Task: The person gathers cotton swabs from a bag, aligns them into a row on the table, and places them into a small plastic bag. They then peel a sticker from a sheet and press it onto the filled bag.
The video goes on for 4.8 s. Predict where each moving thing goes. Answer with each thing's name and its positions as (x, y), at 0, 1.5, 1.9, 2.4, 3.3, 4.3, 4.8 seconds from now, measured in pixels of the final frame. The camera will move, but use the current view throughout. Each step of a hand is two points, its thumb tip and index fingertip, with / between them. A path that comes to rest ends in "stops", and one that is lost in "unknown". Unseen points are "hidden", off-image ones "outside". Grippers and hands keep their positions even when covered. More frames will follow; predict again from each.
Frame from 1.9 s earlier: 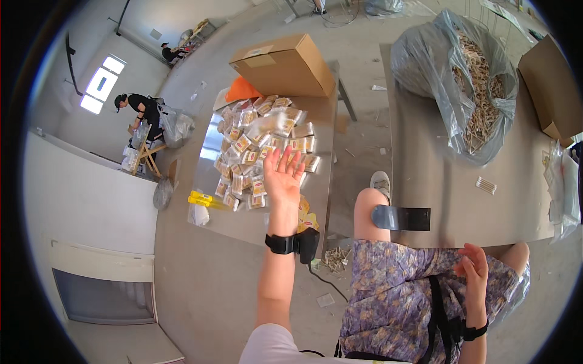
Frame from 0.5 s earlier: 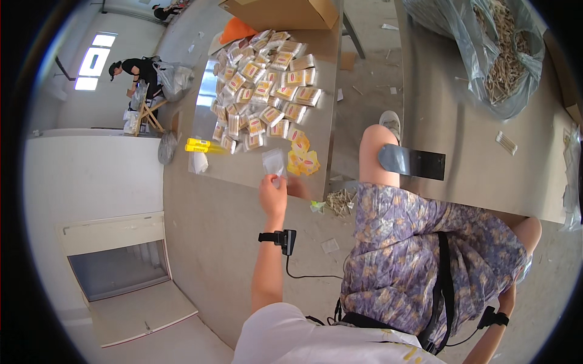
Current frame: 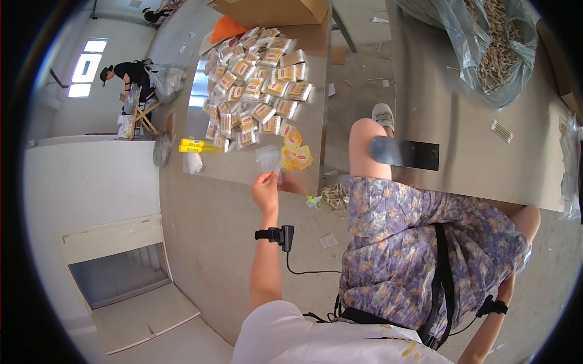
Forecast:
small clear plastic bag: (269, 161) (445, 168) (464, 163) (470, 167) (355, 155) (364, 152) (351, 150)
left hand: (273, 173)/(271, 174) (414, 190)/(414, 191) (451, 173)/(443, 180) (452, 182)/(445, 190) (359, 169)/(355, 147) (358, 164)/(369, 122) (352, 169)/(350, 131)
right hand: (510, 263)/(504, 255) (449, 184)/(457, 167) (457, 181)/(453, 175) (459, 177)/(463, 171) (442, 189)/(436, 178) stops

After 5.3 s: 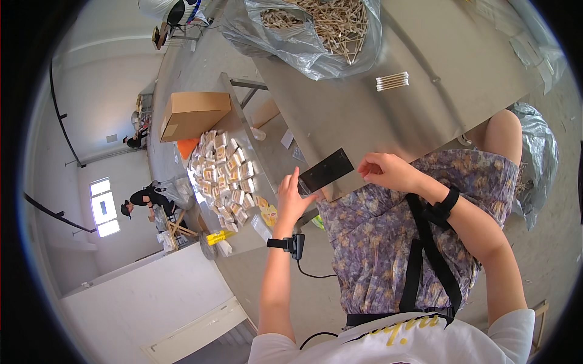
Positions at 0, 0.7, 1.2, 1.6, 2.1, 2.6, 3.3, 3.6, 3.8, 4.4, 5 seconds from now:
small clear plastic bag: (303, 187) (319, 177) (313, 175) stops
row of cotton swabs: (392, 81) (392, 81) (392, 81) (379, 109) (381, 113) (384, 113) (391, 105) (391, 105) (391, 105) (393, 104) (389, 107)
handful of cotton swabs: hidden hidden hidden hidden (360, 74) (373, 97) (374, 94) stops
left hand: (315, 198)/(297, 167) (333, 192)/(316, 154) (347, 133)/(327, 100) (351, 31)/(342, 16) (361, 80)/(365, 75) (361, 116)/(352, 98) (365, 83)/(367, 75) (371, 88)/(368, 72) (374, 95)/(372, 82) (379, 108)/(379, 105) (364, 109)/(364, 104)
right hand: (367, 177)/(362, 171) (368, 174)/(364, 168) (401, 96)/(395, 80) (386, 121)/(382, 117) (387, 127)/(384, 123) (391, 124)/(387, 121) (397, 107)/(390, 99) (385, 98)/(386, 94) (389, 92)/(390, 90) (383, 89)/(388, 104) (385, 98)/(386, 99)

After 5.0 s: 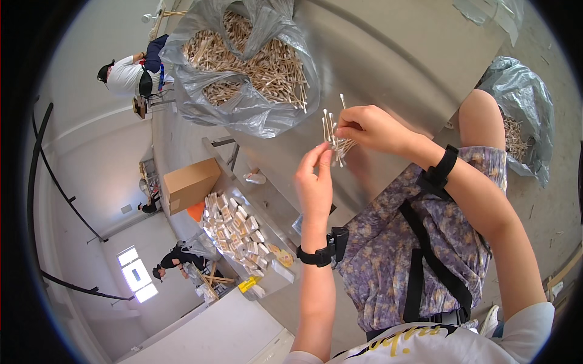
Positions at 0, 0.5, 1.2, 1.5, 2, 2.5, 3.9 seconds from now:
left hand: (325, 151)/(325, 144) (333, 138)/(318, 125) (337, 163)/(333, 153) (324, 168)/(323, 164) (315, 161)/(314, 160) (331, 168)/(324, 154) (340, 133)/(342, 128)
right hand: (339, 135)/(342, 133) (359, 158)/(360, 151) (359, 140)/(353, 138) (361, 140)/(355, 135) (358, 138)/(355, 137) (356, 142)/(354, 141) (330, 149)/(320, 142)

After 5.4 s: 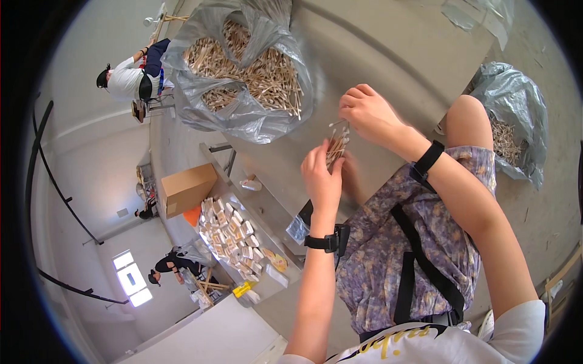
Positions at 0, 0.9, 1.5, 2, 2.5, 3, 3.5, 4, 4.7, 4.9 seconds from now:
row of cotton swabs: (338, 144) (333, 141) (336, 151) (335, 151) (333, 150) (333, 151) (333, 149) (332, 156) stops
left hand: (343, 160)/(325, 140) (357, 142)/(315, 128) (366, 158)/(317, 143) unknown
right hand: (352, 116)/(348, 117) (347, 118)/(343, 116) (350, 116)/(346, 115) (348, 117)/(344, 116) (351, 122)/(348, 120) (349, 124)/(345, 121) (346, 122)/(343, 119) (339, 114)/(335, 104) (339, 108)/(331, 105) (337, 107)/(329, 106)

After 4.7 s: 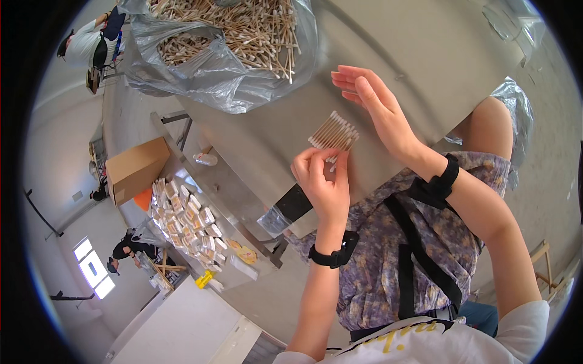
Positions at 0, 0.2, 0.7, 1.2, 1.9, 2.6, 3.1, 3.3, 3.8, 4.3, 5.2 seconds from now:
row of cotton swabs: (333, 135) (333, 135) (334, 134) (344, 135) (332, 141) (340, 144) (335, 146) (333, 144) (334, 143) (338, 141) (341, 136)
left hand: (344, 156)/(332, 148) (343, 154)/(336, 157) (350, 149)/(337, 146) (364, 148)/(316, 121) (280, 163)/(276, 131) (296, 165)/(288, 132) (294, 171)/(289, 132) (296, 172)/(291, 131) (297, 167)/(294, 125) (341, 147)/(303, 124) (361, 136)/(309, 116)
right hand: (360, 78)/(339, 72) (358, 75)/(338, 72) (360, 71)/(339, 74) (354, 80)/(334, 81) (344, 103)/(324, 92) (340, 111)/(324, 100) (343, 114)/(327, 102) (344, 113)/(328, 100) (340, 112)/(327, 102) (353, 97)/(331, 91) (378, 56)/(351, 55)

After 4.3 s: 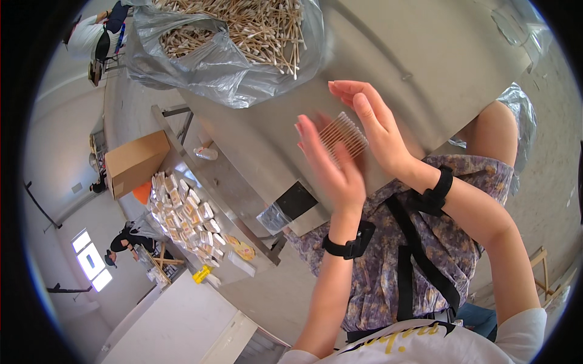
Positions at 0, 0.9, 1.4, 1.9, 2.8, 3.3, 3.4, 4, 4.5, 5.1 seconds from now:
row of cotton swabs: (342, 138) (337, 132) (314, 151) (321, 148) (334, 142) stops
left hand: (344, 145)/(305, 120) (363, 134)/(312, 113) (342, 151)/(293, 136) (361, 140)/(318, 118) (207, 191)/(210, 192) (265, 148)/(246, 135) (224, 155)/(209, 160) (192, 145)/(224, 122) (312, 190)/(354, 128) (286, 60)/(272, 56)
right hand: (357, 94)/(335, 87) (384, 54)/(357, 52) (377, 55)/(353, 55) (324, 157)/(313, 125) (345, 112)/(340, 84) (356, 100)/(352, 74) (354, 98)/(350, 73) (354, 101)/(354, 76) (338, 222)/(311, 204) (372, 68)/(372, 47)

